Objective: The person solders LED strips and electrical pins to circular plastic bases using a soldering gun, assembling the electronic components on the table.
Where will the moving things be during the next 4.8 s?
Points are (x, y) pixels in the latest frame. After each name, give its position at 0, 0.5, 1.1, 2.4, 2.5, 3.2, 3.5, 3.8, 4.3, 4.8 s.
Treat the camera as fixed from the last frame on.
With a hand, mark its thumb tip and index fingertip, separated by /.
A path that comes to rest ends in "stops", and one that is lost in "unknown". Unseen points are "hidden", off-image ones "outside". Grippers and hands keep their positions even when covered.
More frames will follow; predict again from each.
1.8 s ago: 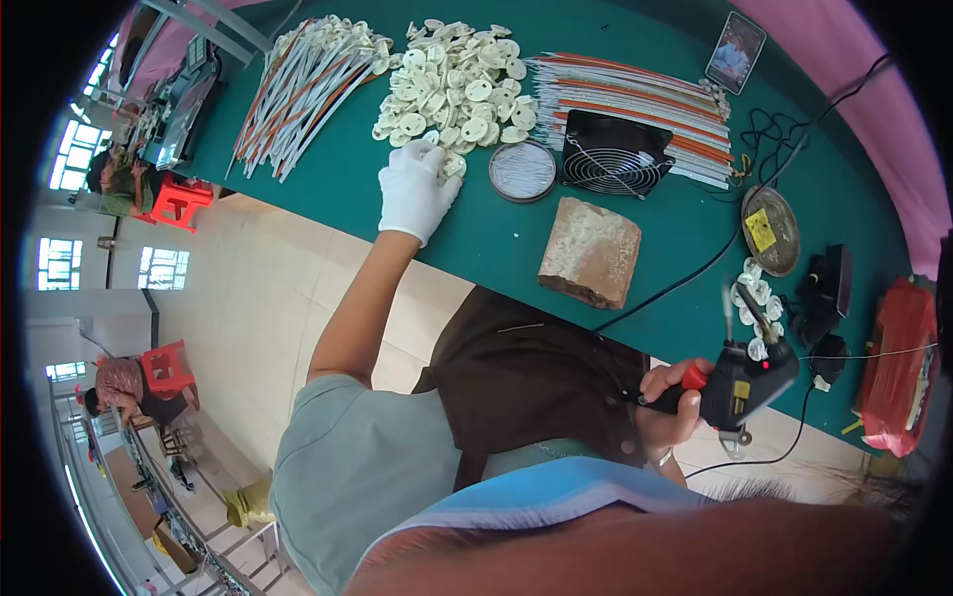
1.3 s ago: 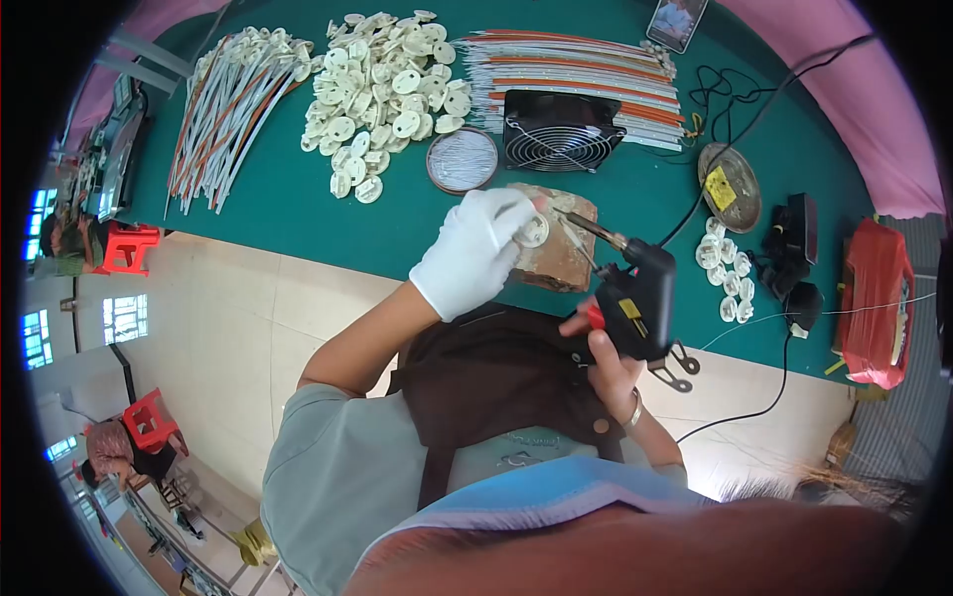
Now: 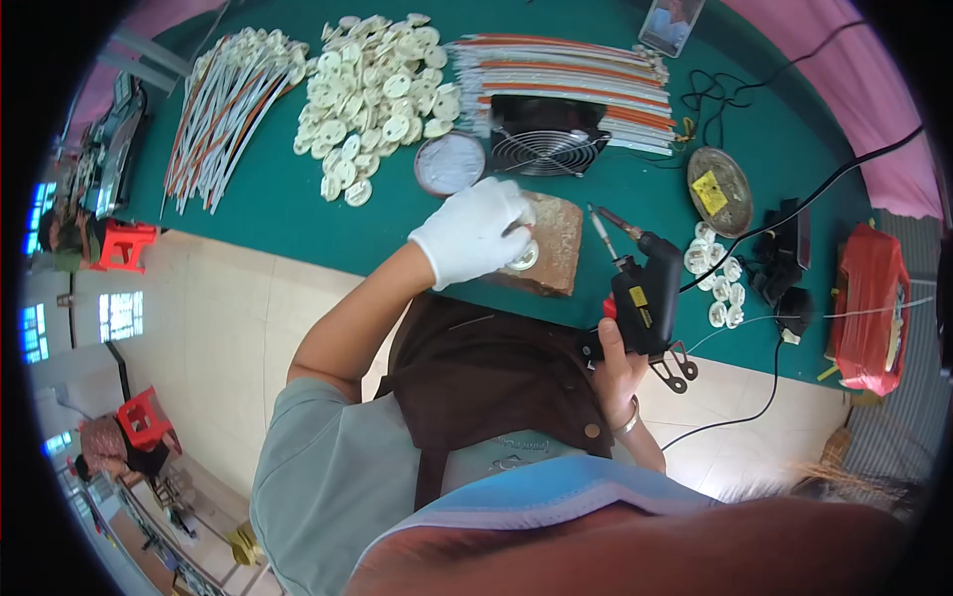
black soldering gun: (645, 295) (673, 313) (753, 328) (634, 310) (618, 317) (611, 318) (607, 314) (604, 312) (604, 311) (611, 309)
left hand: (525, 233)/(519, 224) (449, 176)/(448, 169) (442, 146)/(438, 139) (493, 253)/(498, 241) (504, 253)/(509, 247) (509, 250)/(511, 241) stops
right hand: (602, 324)/(611, 297) (637, 341)/(693, 304) (727, 341)/(755, 319) (602, 345)/(596, 322) (588, 350)/(583, 328) (581, 350)/(577, 334) (579, 346)/(576, 340) (578, 344)/(574, 350) (579, 342)/(574, 343) (585, 345)/(578, 340)

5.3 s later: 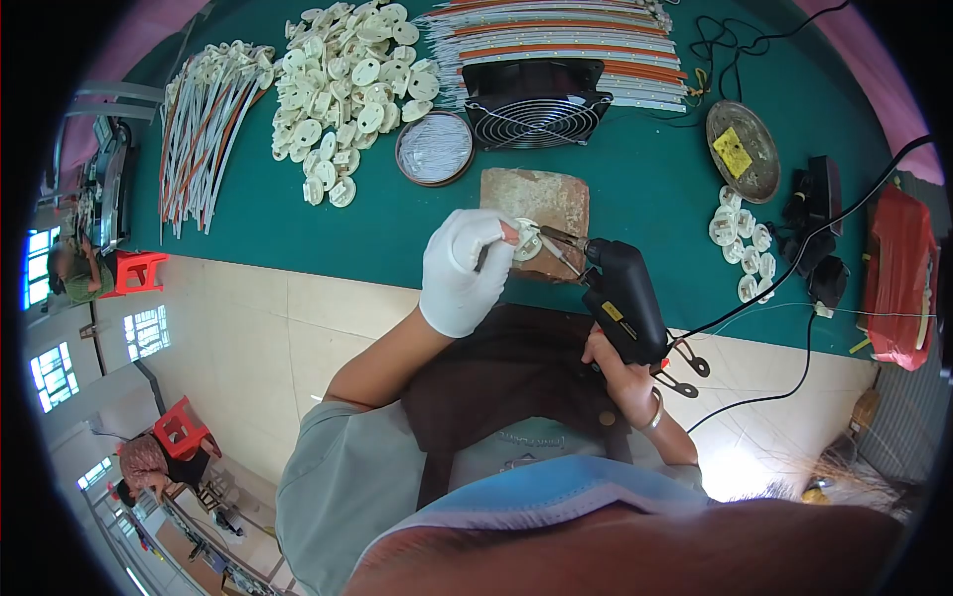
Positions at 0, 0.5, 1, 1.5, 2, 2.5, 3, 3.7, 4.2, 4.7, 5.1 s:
black soldering gun: (622, 299) (621, 300) (619, 300) (634, 293) (645, 286) (693, 266) (709, 273) (763, 289) (760, 290) (733, 275) hidden
left hand: (507, 241)/(507, 233) (507, 240)/(507, 231) (507, 241)/(507, 233) (507, 241)/(507, 233) (502, 232)/(505, 229) (390, 298)/(389, 286) (624, 478)/(626, 475) (683, 519)/(678, 522) (687, 515)/(680, 518) (671, 427)/(671, 428) (456, 407)/(464, 405)
right hand: (596, 340)/(590, 356) (594, 341)/(591, 357) (594, 340)/(591, 357) (605, 339)/(600, 348) (613, 330)/(608, 323) (663, 308)/(643, 284) (680, 318)/(666, 286) (730, 335)/(724, 306) (728, 335)/(723, 304) (701, 307)/(697, 277) (554, 246)/(544, 219)

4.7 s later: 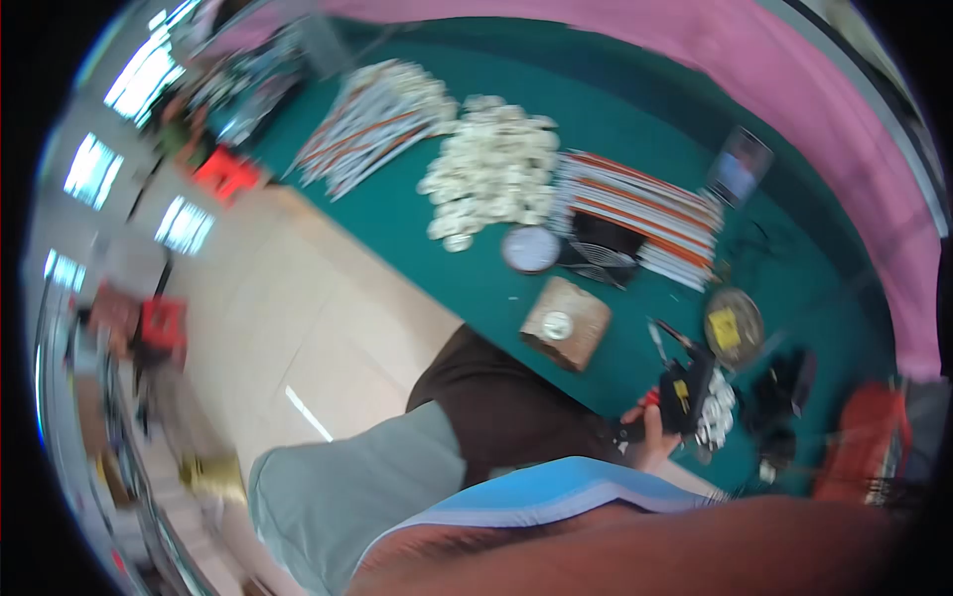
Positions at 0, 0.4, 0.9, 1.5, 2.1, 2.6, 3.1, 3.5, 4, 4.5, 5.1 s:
black soldering gun: (682, 393) hidden hidden hidden hidden (655, 365) (662, 406) (643, 390) (650, 380) (644, 381) (633, 380)
left hand: (603, 516)/(602, 522) (430, 450)/(435, 453) (412, 452)/(413, 449) (402, 414)/(397, 403) (476, 480)/(434, 439) (563, 463)/(574, 370) (597, 477)/(615, 483) (479, 357)/(481, 360) (537, 303)/(537, 299) (530, 389)/(537, 388) (476, 460)/(487, 465)
right hand: (652, 407)/(657, 390) (574, 339)/(575, 322) (461, 369)/(457, 349) (453, 388)/(450, 366) (465, 392)/(464, 367) (586, 400)/(599, 374) (605, 408)/(621, 392) (627, 392)/(652, 384) (647, 397)/(670, 381) (643, 393)/(662, 381) (640, 398)/(657, 378)

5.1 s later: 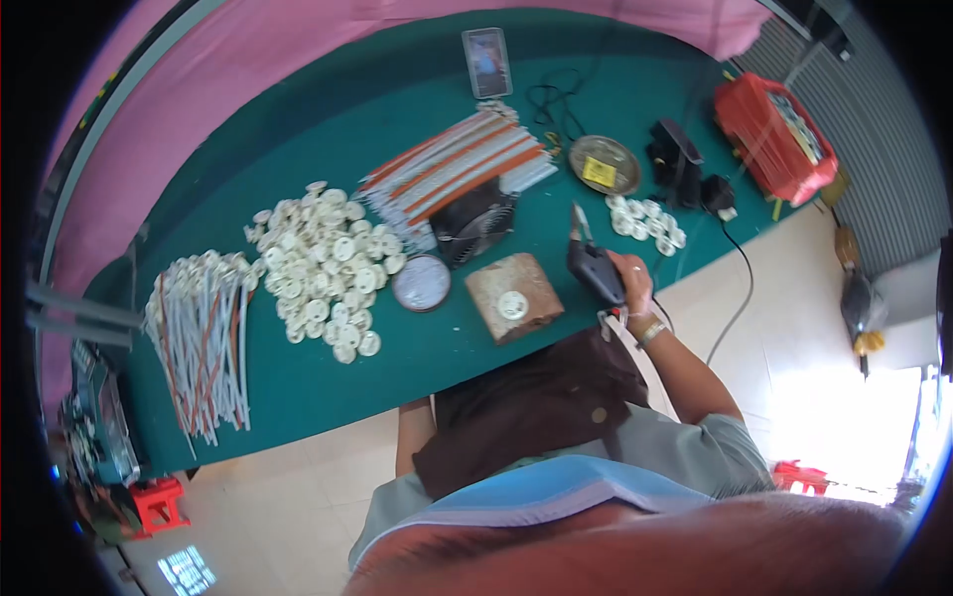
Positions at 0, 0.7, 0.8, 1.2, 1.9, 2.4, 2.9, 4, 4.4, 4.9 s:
black soldering gun: (596, 273) (618, 271) (622, 273) (627, 274) (613, 280) (598, 291) (591, 295) (583, 301) stops
left hand: (580, 446)/(587, 439) (495, 388)/(497, 367) (495, 341)/(493, 313) (498, 299)/(498, 294) (498, 301)/(510, 285) (495, 299)/(496, 293) (505, 295)/(504, 289) (498, 295)/(499, 289) stops
right hand: (613, 277)/(609, 252) (604, 306)/(604, 295) (607, 310)/(604, 300) (610, 308)/(605, 301) (600, 312)/(595, 306) (587, 325)/(585, 319) (585, 330)/(580, 324) (584, 337)/(583, 336) stops

